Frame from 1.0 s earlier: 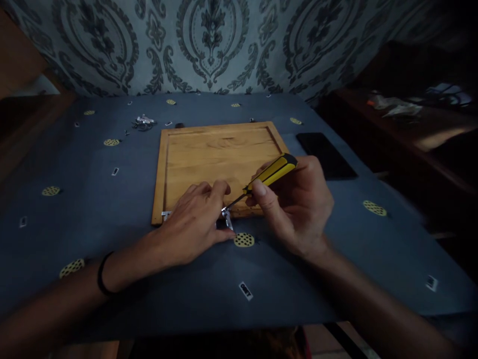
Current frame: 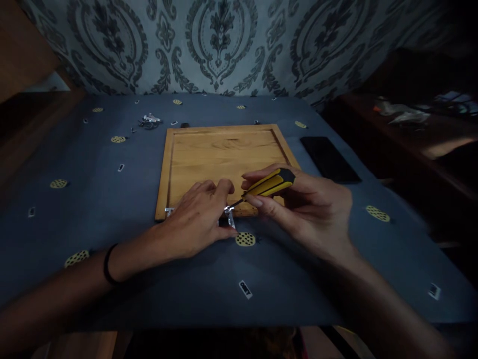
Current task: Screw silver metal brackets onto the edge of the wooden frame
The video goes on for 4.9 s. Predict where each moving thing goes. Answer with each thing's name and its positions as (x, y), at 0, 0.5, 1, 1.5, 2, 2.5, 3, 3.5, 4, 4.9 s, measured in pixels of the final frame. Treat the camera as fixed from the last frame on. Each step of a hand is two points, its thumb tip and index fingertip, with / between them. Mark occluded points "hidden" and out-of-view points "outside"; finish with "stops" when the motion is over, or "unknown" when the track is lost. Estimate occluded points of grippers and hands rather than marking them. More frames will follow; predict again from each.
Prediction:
yellow and black screwdriver: (264, 186) (265, 189) (286, 180) (271, 183) (268, 180) (267, 192) (261, 180) (272, 185) (272, 183) (264, 188)
right hand: (242, 198)/(250, 201) (238, 196)/(249, 178) (268, 177)/(277, 185) (242, 190)/(259, 187) (237, 187)/(255, 184) (234, 192)/(253, 194) (241, 189)/(245, 187) (244, 185)/(263, 197) (244, 186)/(262, 197) (233, 196)/(251, 194)

